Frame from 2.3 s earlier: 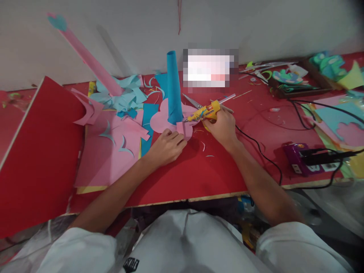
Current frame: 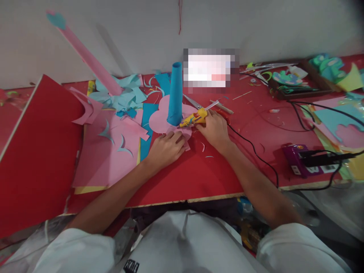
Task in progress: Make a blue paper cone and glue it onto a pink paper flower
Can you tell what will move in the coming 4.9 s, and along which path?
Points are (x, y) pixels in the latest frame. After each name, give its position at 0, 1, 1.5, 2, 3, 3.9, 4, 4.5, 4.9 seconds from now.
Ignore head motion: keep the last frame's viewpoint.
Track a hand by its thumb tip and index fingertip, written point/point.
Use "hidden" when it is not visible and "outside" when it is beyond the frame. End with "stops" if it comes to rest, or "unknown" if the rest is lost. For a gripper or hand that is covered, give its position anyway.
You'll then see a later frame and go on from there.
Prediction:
yellow hot glue gun: (196, 118) (194, 120) (203, 114) (218, 106) (219, 106) (200, 118) (199, 117) stops
blue paper cone with pink flower base: (175, 106) (175, 106) (176, 106) (176, 105) (168, 100) (171, 103) stops
pink paper strip: (184, 140) (185, 140) (185, 141) (183, 139) (190, 116) (193, 107) stops
pink paper strip: (135, 125) (135, 125) (135, 125) hidden hidden hidden hidden (135, 127) (128, 103)
left hand: (184, 145)/(182, 141) (183, 146)/(181, 139) (179, 136)/(177, 136) (183, 94)/(180, 89) (180, 76)/(162, 72) (155, 87)/(156, 81) (133, 89)/(138, 88) (135, 121)/(128, 120) (120, 106)/(119, 109)
right hand: (197, 122)/(199, 116) (194, 122)/(197, 114) (203, 120)/(205, 111) (211, 112)/(217, 115) (211, 113)/(219, 116) (201, 123)/(203, 114) (199, 123)/(202, 114) (198, 123)/(200, 115) (200, 124)/(199, 116)

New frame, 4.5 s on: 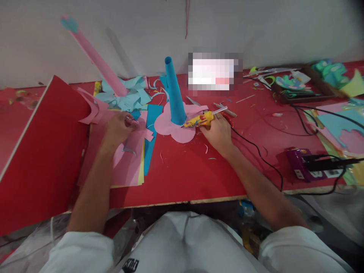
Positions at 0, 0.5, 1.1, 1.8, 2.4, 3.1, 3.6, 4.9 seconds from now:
pink paper strip: (140, 127) (137, 104) (171, 128) (182, 133) (186, 139) stops
left hand: (140, 121)/(133, 120) (128, 107)/(126, 110) (166, 134)/(174, 133) (183, 146)/(187, 144) (184, 146)/(183, 139) (185, 147)/(185, 140) stops
right hand: (202, 125)/(204, 117) (204, 125)/(203, 118) (208, 125)/(204, 120) (209, 125)/(205, 119) (210, 125)/(207, 117) (204, 124)/(204, 117) stops

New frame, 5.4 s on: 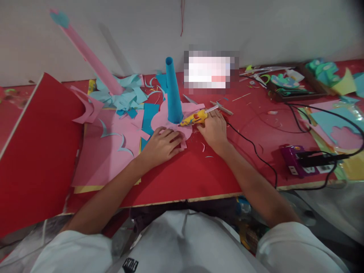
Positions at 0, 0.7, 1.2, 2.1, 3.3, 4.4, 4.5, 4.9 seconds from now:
yellow hot glue gun: (195, 118) (197, 118) (206, 114) (223, 108) hidden (201, 119) stops
blue paper cone with pink flower base: (174, 104) (174, 104) (174, 104) (167, 97) (172, 101) (175, 107) stops
pink paper strip: (182, 140) (182, 139) (181, 138) (194, 118) (193, 121) (192, 113) stops
pink paper strip: (140, 132) (140, 132) (140, 132) (140, 132) (140, 132) (140, 132) (137, 131) (134, 117)
left hand: (181, 147)/(182, 140) (181, 147)/(182, 140) (171, 129)/(175, 129) (177, 74)/(158, 67) (182, 96)/(171, 83) (131, 122)/(129, 123) (133, 123)/(127, 125) (123, 111)/(121, 112)
right hand: (201, 123)/(200, 116) (202, 123)/(202, 117) (204, 120)/(206, 112) (214, 113)/(216, 116) unknown

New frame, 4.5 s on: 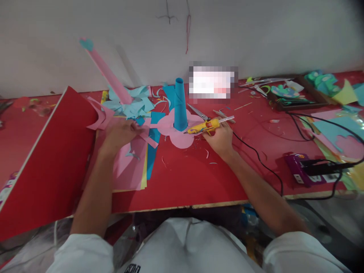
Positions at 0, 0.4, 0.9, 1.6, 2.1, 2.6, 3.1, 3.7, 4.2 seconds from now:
yellow hot glue gun: (205, 127) (205, 127) (201, 127) (198, 127) (199, 127) (201, 127) (198, 128) (201, 127) (197, 128)
pink paper strip: (146, 137) (145, 124) (160, 125) (178, 136) (182, 137) (182, 137) (183, 138) (182, 138) (182, 144)
left hand: (141, 130)/(135, 131) (133, 119)/(131, 120) (151, 125)/(153, 126) (169, 139)/(174, 140) (178, 146)/(179, 149) (179, 147)/(180, 149) (181, 148)/(182, 149) (182, 148)/(181, 151) (185, 149)/(181, 144)

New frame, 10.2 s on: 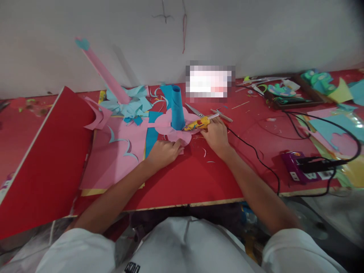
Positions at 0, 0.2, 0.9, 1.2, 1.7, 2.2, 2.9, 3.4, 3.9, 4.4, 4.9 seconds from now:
yellow hot glue gun: (198, 124) (197, 125) (210, 117) (208, 119) (209, 118) (206, 121) (202, 122) (202, 122) (203, 122) (251, 105) (245, 114)
left hand: (180, 149)/(178, 143) (180, 148)/(178, 143) (164, 131)/(166, 127) (165, 133)/(166, 126) (157, 131)/(161, 122) stops
right hand: (204, 128)/(202, 123) (203, 128)/(200, 124) (207, 122)/(212, 116) (206, 125)/(210, 117) (207, 122)/(210, 120) (207, 124)/(207, 119) (205, 126)/(204, 120) (206, 127)/(205, 120) (206, 125)/(205, 120) (256, 116)/(254, 105) (239, 120)/(228, 115)

